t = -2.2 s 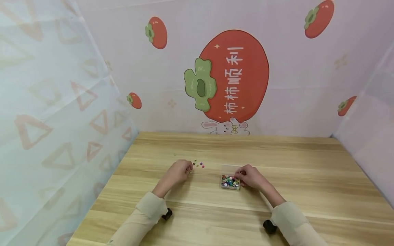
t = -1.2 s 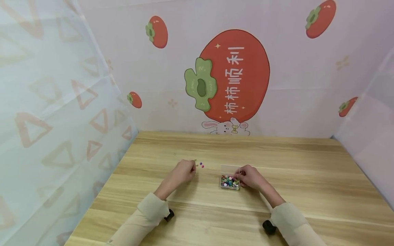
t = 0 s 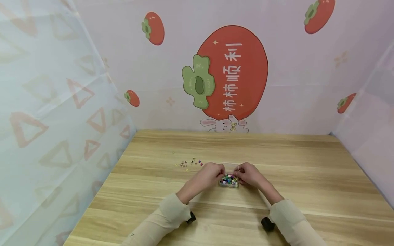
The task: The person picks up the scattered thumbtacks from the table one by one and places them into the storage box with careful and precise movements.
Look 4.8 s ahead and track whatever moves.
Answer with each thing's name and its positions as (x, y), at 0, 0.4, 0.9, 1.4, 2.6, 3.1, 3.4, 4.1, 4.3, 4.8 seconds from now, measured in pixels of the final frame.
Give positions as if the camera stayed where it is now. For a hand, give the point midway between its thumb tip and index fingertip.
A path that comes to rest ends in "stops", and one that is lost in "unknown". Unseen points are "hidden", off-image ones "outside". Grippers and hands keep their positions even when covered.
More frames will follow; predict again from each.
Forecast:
gold thumbtack: (175, 166) (175, 166) (175, 166) (175, 166) (177, 166) (188, 166) (201, 171) hidden hidden hidden
left hand: (222, 176) (232, 180) (229, 178) (204, 173) (173, 167) (185, 167) (198, 173) unknown

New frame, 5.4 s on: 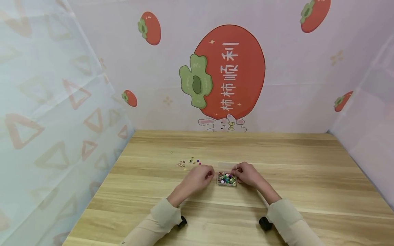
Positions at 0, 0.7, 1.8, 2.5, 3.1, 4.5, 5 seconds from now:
yellow thumbtack: (185, 169) (185, 169) (185, 171) (204, 174) (227, 176) hidden hidden
left hand: (211, 178) (184, 171) (182, 174) (200, 176) (224, 178) (192, 168) (171, 154)

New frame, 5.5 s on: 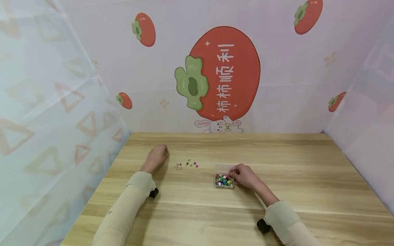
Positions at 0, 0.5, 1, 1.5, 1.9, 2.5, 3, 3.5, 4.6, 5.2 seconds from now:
pale gold thumbtack: (167, 155) (171, 157) (183, 164) (211, 175) (225, 177) hidden hidden hidden hidden hidden
small metallic thumbtack: hidden hidden hidden hidden hidden hidden hidden (174, 164) (187, 172) (211, 176)
left hand: (163, 154) (167, 157) (180, 165) (208, 177) (224, 180) (218, 178) (188, 169) (170, 166) (182, 173) (208, 179)

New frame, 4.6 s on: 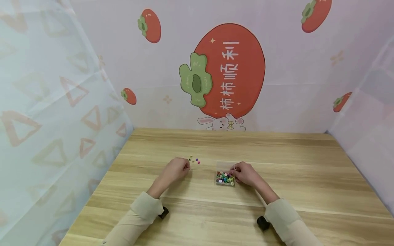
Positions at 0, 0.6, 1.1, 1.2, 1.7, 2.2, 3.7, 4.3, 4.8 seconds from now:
small metallic thumbtack: (189, 168) (213, 173) (229, 174) hidden hidden hidden hidden hidden hidden
silver thumbtack: (180, 164) (180, 164) (180, 164) (180, 164) (180, 164) hidden (191, 166) (218, 175) (232, 178)
left hand: (185, 169) (210, 175) (227, 176) (229, 176) (221, 175) (189, 166) (187, 167) (216, 176) (229, 180)

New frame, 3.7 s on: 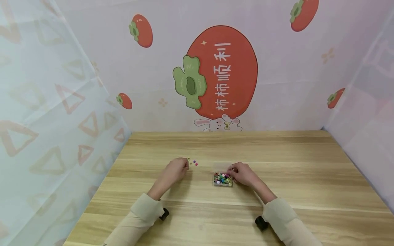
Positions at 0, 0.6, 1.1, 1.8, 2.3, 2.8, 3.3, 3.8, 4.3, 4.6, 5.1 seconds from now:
silver thumbtack: (187, 168) (215, 176) (228, 178) hidden hidden hidden hidden hidden hidden hidden hidden
silver thumbtack: (180, 166) (180, 166) (180, 166) (180, 166) (180, 166) (181, 167) (183, 168) (205, 175) (221, 175) hidden hidden
left hand: (184, 169) (212, 177) (225, 180) (212, 178) (184, 169) (177, 169) (179, 171) (203, 175) (219, 177) (224, 176) (213, 174)

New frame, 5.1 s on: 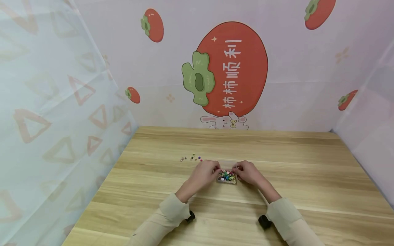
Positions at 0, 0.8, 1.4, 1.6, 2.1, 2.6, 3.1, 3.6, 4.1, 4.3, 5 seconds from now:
silver thumbtack: (182, 158) (182, 159) (182, 159) (181, 159) (182, 160) (181, 160) (201, 166) (223, 174) hidden hidden hidden
left hand: (218, 171) (181, 162) (178, 162) (177, 162) (178, 161) (178, 162) (197, 169) (220, 177) unknown

